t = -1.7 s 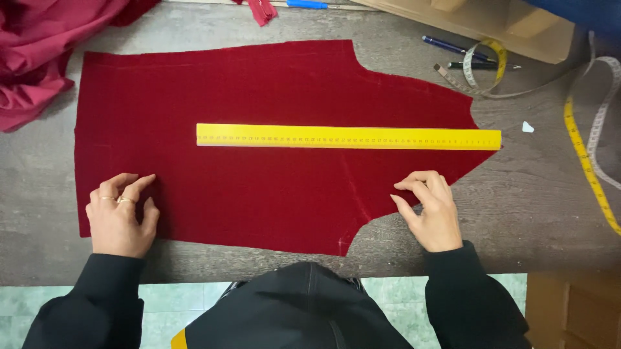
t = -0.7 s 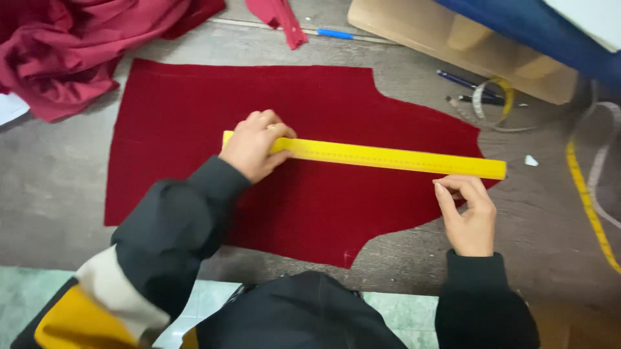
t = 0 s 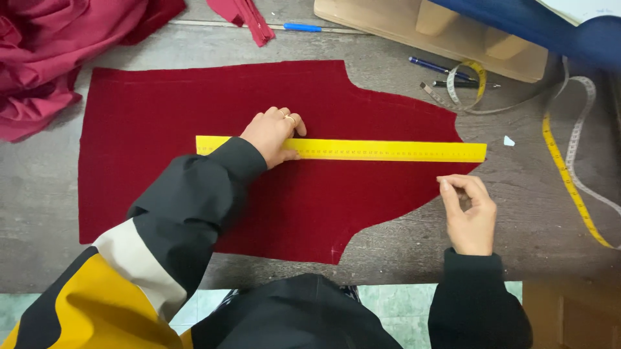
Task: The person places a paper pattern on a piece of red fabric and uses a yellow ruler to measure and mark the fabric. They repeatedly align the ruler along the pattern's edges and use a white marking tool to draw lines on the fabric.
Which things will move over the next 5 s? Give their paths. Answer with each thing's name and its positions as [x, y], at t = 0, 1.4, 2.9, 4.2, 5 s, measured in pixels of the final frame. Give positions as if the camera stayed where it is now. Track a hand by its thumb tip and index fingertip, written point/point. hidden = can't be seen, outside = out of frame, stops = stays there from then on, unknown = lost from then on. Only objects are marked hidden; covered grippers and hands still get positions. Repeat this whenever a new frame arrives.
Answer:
yellow ruler: [342, 149] [255, 136] [241, 144] [234, 145] [224, 144]
left hand: [298, 160]/[297, 137] [77, 142]/[76, 141] [86, 142]/[80, 145] [83, 141]/[78, 147] [57, 146]/[57, 141]
right hand: [445, 182]/[442, 179] [397, 139]/[401, 132] [396, 150]/[388, 142] [394, 151]/[384, 148] [409, 146]/[408, 149]

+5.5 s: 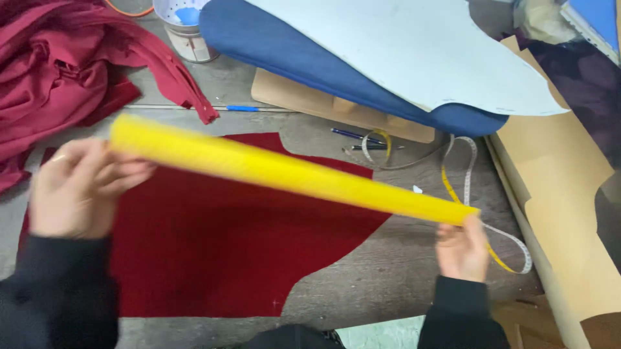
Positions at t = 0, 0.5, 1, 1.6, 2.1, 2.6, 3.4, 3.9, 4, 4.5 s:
yellow ruler: [301, 178] [585, 120] [535, 126] [529, 126] [598, 125] [367, 133] [256, 248] [328, 237] [333, 232] [340, 228]
left hand: [105, 147]/[105, 152] [303, 90]/[295, 86] [330, 48]/[321, 62] [342, 72]/[338, 77] [385, 129]/[381, 129] [446, 175]/[433, 126] [242, 237]/[225, 237] [196, 251]/[178, 251] [200, 246]/[187, 245] [200, 241]/[195, 242]
right hand: [469, 219]/[466, 214] [583, 240]/[570, 224] [561, 210]/[546, 198] [558, 215]/[546, 212] [610, 244]/[601, 232] [606, 205]/[598, 200] [395, 260]/[379, 251] [433, 228]/[445, 219] [436, 227]/[446, 220] [439, 222]/[446, 217]

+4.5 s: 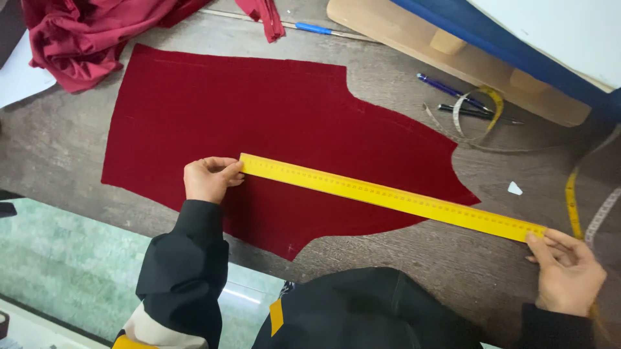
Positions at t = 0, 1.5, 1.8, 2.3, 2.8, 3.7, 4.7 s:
yellow ruler: [388, 198] [376, 195] [372, 194] [372, 192] [370, 188] stops
white tailor's chalk: [514, 188] [514, 188] [514, 188] [514, 188] [515, 185] [486, 202] [485, 202]
left hand: [241, 163]/[237, 163] [243, 158]/[239, 160] [242, 157]/[238, 161] [242, 156]/[237, 160] [398, 222]/[402, 207] [474, 252]/[485, 236] [467, 248]/[476, 232]
right hand: [532, 237]/[547, 233] [540, 240]/[548, 237] [539, 238]/[545, 234] [540, 237]/[544, 233] [516, 192]/[529, 185] [491, 205]/[487, 205] [489, 202]/[487, 201]

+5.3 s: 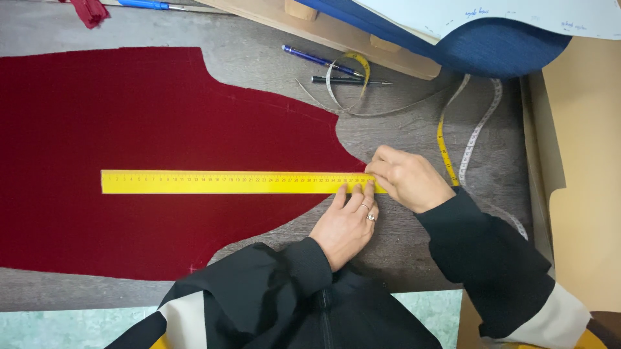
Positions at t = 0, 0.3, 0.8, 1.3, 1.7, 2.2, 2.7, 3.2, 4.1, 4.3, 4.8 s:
yellow ruler: [263, 183] [263, 183] [266, 183] [264, 184] [265, 185] [289, 181] [287, 177] [213, 186] outside stops
white tailor's chalk: [377, 171] [378, 171] [380, 172] [373, 172] [436, 181] [439, 182] [441, 175] [402, 180] [220, 193] [218, 194] [210, 196]
left hand: [372, 216]/[375, 199] [370, 216]/[375, 200] [361, 216]/[368, 201] [366, 210]/[374, 196] [326, 207]/[334, 185] [106, 183]/[97, 185] [109, 180]/[108, 181] [3, 192]/[2, 191] outside outside outside
right hand: [373, 174]/[373, 175] [422, 176]/[421, 175] [390, 172]/[386, 170] [385, 175]/[384, 176] [442, 185]/[440, 178] [442, 185]/[444, 185] [447, 179]/[447, 180] [402, 186]/[401, 185] [202, 196]/[204, 196] [201, 196]/[202, 195] [191, 199]/[193, 198]

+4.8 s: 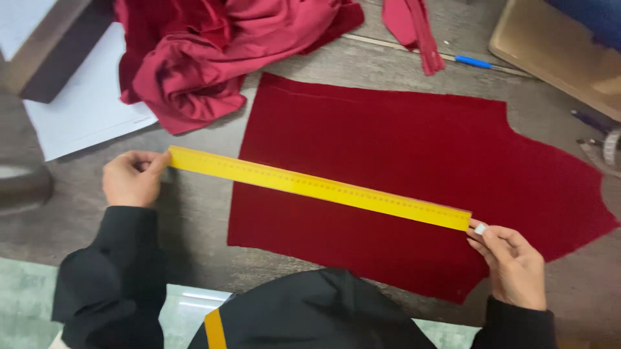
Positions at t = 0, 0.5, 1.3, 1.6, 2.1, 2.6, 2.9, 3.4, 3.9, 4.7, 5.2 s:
yellow ruler: [320, 190] [310, 187] [310, 186] [313, 186] [320, 187] [319, 186] [320, 185] [315, 185] [272, 178] [296, 182] [292, 185]
white tailor's chalk: [480, 229] [477, 226] [477, 225] [478, 224] [479, 223] [478, 223] [479, 223] [346, 170] [220, 151] [264, 156] [248, 158]
left hand: [166, 156]/[161, 160] [161, 158]/[156, 163] [160, 159]/[156, 164] [160, 159]/[156, 163] [163, 159]/[160, 165] [163, 157]/[160, 166] [164, 157]/[161, 164] [243, 196]/[232, 175] [251, 198]/[237, 175] [253, 203]/[244, 175] [264, 207]/[255, 176]
right hand: [486, 231]/[483, 230] [485, 229]/[480, 227] [483, 227]/[479, 225] [484, 226]/[480, 225] [485, 224]/[482, 223] [484, 225]/[482, 223] [485, 224]/[482, 223] [351, 171]/[352, 167] [225, 150]/[221, 147] [268, 152]/[264, 154] [255, 157]/[249, 157]

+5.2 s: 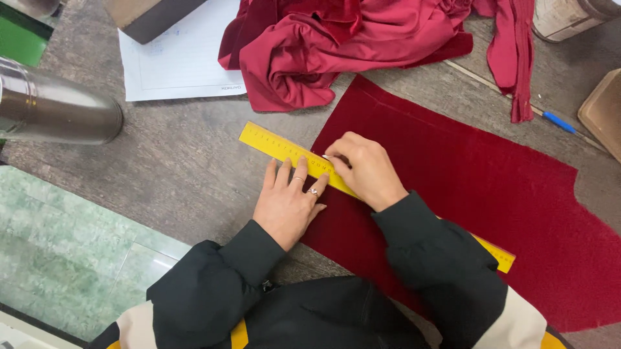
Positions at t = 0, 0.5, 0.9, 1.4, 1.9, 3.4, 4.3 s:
yellow ruler: [361, 195] [372, 198] [370, 195] [377, 198] [407, 285] outside outside
white tailor's chalk: [326, 157] [397, 202] [456, 240] [459, 262] [427, 311] outside outside
left hand: [322, 207]/[324, 175] [323, 203]/[325, 176] [334, 192]/[339, 172] [336, 189]/[345, 170] [359, 239]/[354, 237] outside outside
right hand: [333, 158]/[328, 156] [365, 174]/[364, 175] [461, 244]/[455, 235] [463, 267]/[462, 264] [436, 314]/[434, 314] outside outside

